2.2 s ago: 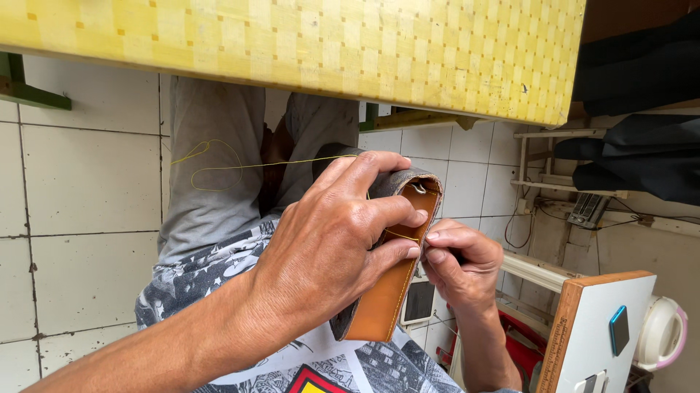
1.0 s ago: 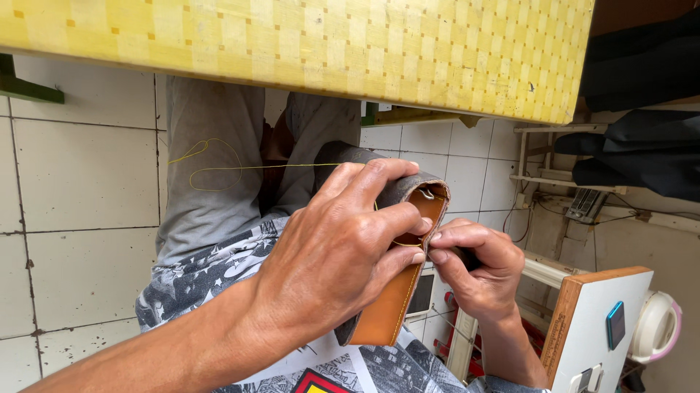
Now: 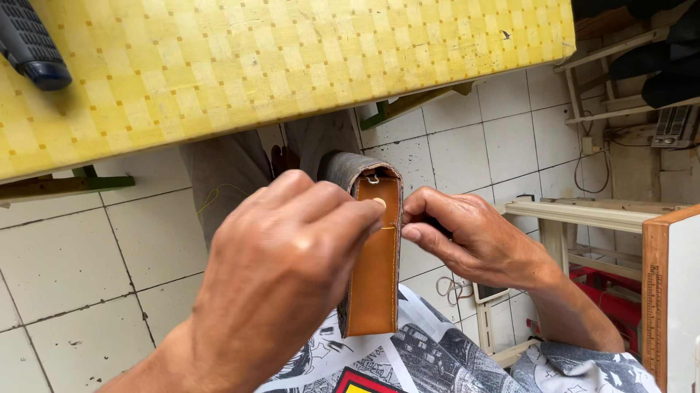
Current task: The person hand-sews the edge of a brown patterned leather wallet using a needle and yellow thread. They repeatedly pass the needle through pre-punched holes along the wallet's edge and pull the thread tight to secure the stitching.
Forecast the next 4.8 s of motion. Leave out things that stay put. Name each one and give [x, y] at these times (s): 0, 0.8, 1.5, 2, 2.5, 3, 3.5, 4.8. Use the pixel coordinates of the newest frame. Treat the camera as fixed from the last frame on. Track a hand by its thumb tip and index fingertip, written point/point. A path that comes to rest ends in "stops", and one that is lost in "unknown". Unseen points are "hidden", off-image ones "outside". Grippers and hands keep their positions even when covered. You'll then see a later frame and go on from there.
brown patterned leather wallet: [372, 240] [368, 193] [380, 183] [375, 178] [298, 224] [294, 225] [298, 222] [304, 228]
dark-handled sewing awl needle: [432, 225] [433, 224] [449, 205] [461, 192] hidden hidden hidden [340, 245]
yellow thread: [385, 227] [227, 190] [432, 212] [452, 207] [296, 211] [260, 228] [274, 228] [306, 230]
left hand: [366, 216]/[361, 227] [357, 244]/[367, 239] [372, 250]/[378, 247] [379, 249]/[393, 232] [228, 210]/[250, 212] [222, 207]/[220, 200] [236, 209]/[240, 204] [278, 217]/[282, 216]
right hand: [406, 231]/[410, 230] [409, 227]/[412, 232] [448, 217]/[430, 210] [498, 195]/[478, 204] [356, 198]/[333, 193] [413, 235]/[429, 186] [346, 250]/[350, 228] [347, 229]/[341, 233]

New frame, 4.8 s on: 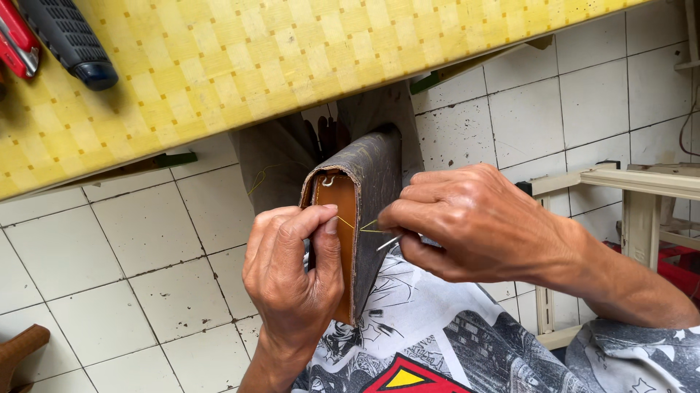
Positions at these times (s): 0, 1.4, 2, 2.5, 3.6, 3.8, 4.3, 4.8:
brown patterned leather wallet: [355, 213] [355, 213] [402, 212] [361, 225] [334, 217] [326, 234] [305, 231] [311, 232]
dark-handled sewing awl needle: [392, 241] [501, 163] [458, 177] [409, 177] [369, 241] [325, 212] [278, 200] [274, 202]
yellow thread: [355, 226] [326, 231] [401, 256] [352, 227] [311, 231] [295, 228] [250, 215] [250, 209]
left hand: [326, 214]/[329, 212] [299, 243]/[304, 237] [380, 280]/[378, 278] [344, 244]/[338, 220] [310, 240]/[301, 225] [304, 238]/[291, 228] [238, 217]/[234, 237] [232, 212]/[236, 240]
right hand: [400, 224]/[394, 228] [481, 165]/[493, 149] [417, 190]/[403, 154] [363, 186]/[351, 154] [344, 221]/[341, 213] [312, 210]/[332, 206] [268, 194]/[282, 193] [264, 191]/[281, 190]

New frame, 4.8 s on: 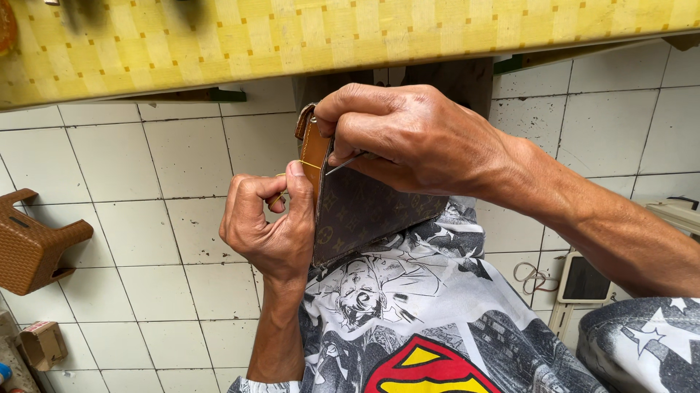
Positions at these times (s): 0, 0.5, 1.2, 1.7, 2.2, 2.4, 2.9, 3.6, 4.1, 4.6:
brown patterned leather wallet: [361, 202] [351, 209] [376, 173] [370, 162] [366, 158] [364, 156] [421, 230] [465, 249] [459, 262] [465, 267]
dark-handled sewing awl needle: [345, 164] [347, 170] [499, 171] [341, 171] [329, 168] [327, 168] [559, 246] [608, 247] [603, 258] [584, 247]
left hand: [290, 163]/[290, 193] [296, 217]/[284, 167] [316, 183]/[313, 144] [312, 185]/[309, 148] [310, 184]/[309, 149] [311, 185]/[310, 148] [452, 240]/[450, 189] [515, 247]/[518, 210] [513, 243]/[512, 216] [514, 249]/[510, 225]
right hand: [337, 149]/[354, 152] [334, 171]/[350, 168] [486, 172]/[485, 150] [352, 194]/[339, 161] [348, 187]/[330, 165] [350, 187]/[333, 165] [512, 242]/[503, 223] [571, 242]/[564, 229] [565, 248]/[560, 234] [569, 250]/[562, 241]

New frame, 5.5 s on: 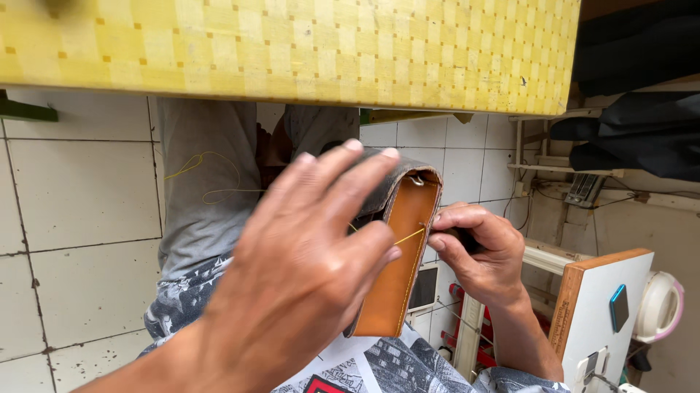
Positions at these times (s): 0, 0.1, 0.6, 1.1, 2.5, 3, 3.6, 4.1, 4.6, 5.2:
brown patterned leather wallet: [396, 240] [390, 236] [383, 236] [287, 294] [301, 167] [298, 171] [277, 189] [201, 190] [222, 190] [222, 190]
dark-handled sewing awl needle: [459, 237] [461, 235] [448, 248] [361, 297] [367, 206] [366, 210] [330, 217] [228, 205] hidden hidden
yellow thread: [405, 238] [401, 240] [413, 246] [291, 284] [328, 205] [200, 135] [283, 218] [198, 206] [234, 190] [244, 180]
left hand: [397, 248]/[367, 249] [387, 258]/[357, 259] [417, 276]/[424, 266] [266, 338]/[267, 318] [316, 200]/[319, 186] [297, 199]/[315, 190] [259, 218]/[273, 206] [168, 204]/[181, 202] [190, 196]/[199, 191] [182, 186]/[188, 185]
right hand: [434, 240]/[437, 226] [436, 237]/[438, 224] [423, 249]/[427, 244] [323, 315]/[335, 294] [351, 211]/[361, 206] [347, 218]/[352, 209] [307, 222]/[315, 214] [203, 209]/[217, 196] [265, 172]/[267, 182] [303, 155]/[296, 168]

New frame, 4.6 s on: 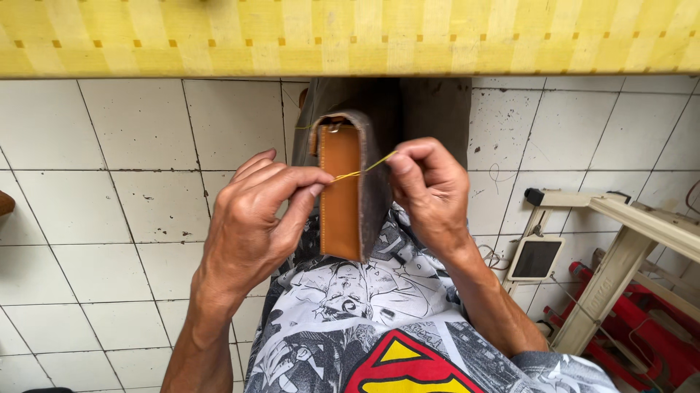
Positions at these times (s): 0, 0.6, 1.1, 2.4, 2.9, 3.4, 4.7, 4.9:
dark-handled sewing awl needle: hidden hidden hidden hidden hidden hidden [591, 192] [628, 186]
yellow thread: [359, 171] [370, 164] [352, 172] [340, 170] [343, 174] [338, 173] [323, 174] [313, 177]
left hand: [319, 185]/[327, 181] [312, 174]/[318, 174] [285, 181]/[296, 173] [261, 173]/[266, 156] [311, 179]/[311, 157] [310, 189]/[311, 183] [256, 183]/[257, 179] [234, 191]/[243, 195]
right hand: [394, 158]/[394, 167] [440, 139]/[428, 152] [387, 188]/[387, 188] [495, 189]/[491, 192] unknown

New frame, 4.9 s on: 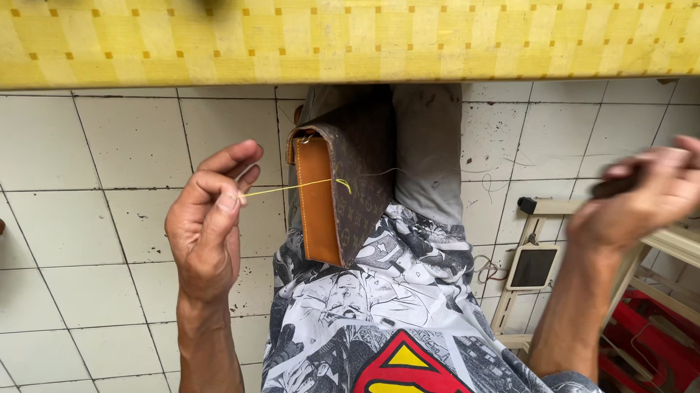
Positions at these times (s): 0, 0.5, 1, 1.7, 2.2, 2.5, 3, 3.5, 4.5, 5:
brown patterned leather wallet: [341, 183] [341, 183] [341, 183] [354, 161] [350, 166] [361, 197] [406, 238] [393, 237] [441, 292] [516, 313]
dark-handled sewing awl needle: [615, 186] [509, 182] [392, 179] [452, 153] [488, 138] [478, 152] [424, 214] [377, 211] [520, 272] [611, 293]
yellow thread: [312, 183] [322, 183] [320, 173] [322, 157] [315, 159] stops
left hand: [236, 198]/[244, 202] [293, 188]/[298, 194] [324, 170]/[309, 177] [307, 159]/[306, 181] [308, 186]/[270, 140] [357, 222]/[338, 186] [374, 225]/[377, 174] [357, 227]/[358, 178] [451, 281]/[467, 226] [555, 313]/[566, 271]
right hand: [652, 151]/[651, 151] [343, 193]/[349, 179] [361, 181]/[353, 172] [360, 168]/[349, 169] [479, 147]/[481, 126] [472, 161]/[472, 133] [438, 240]/[434, 205] [397, 232]/[380, 206] [508, 274]/[488, 248] [589, 296]/[577, 271]

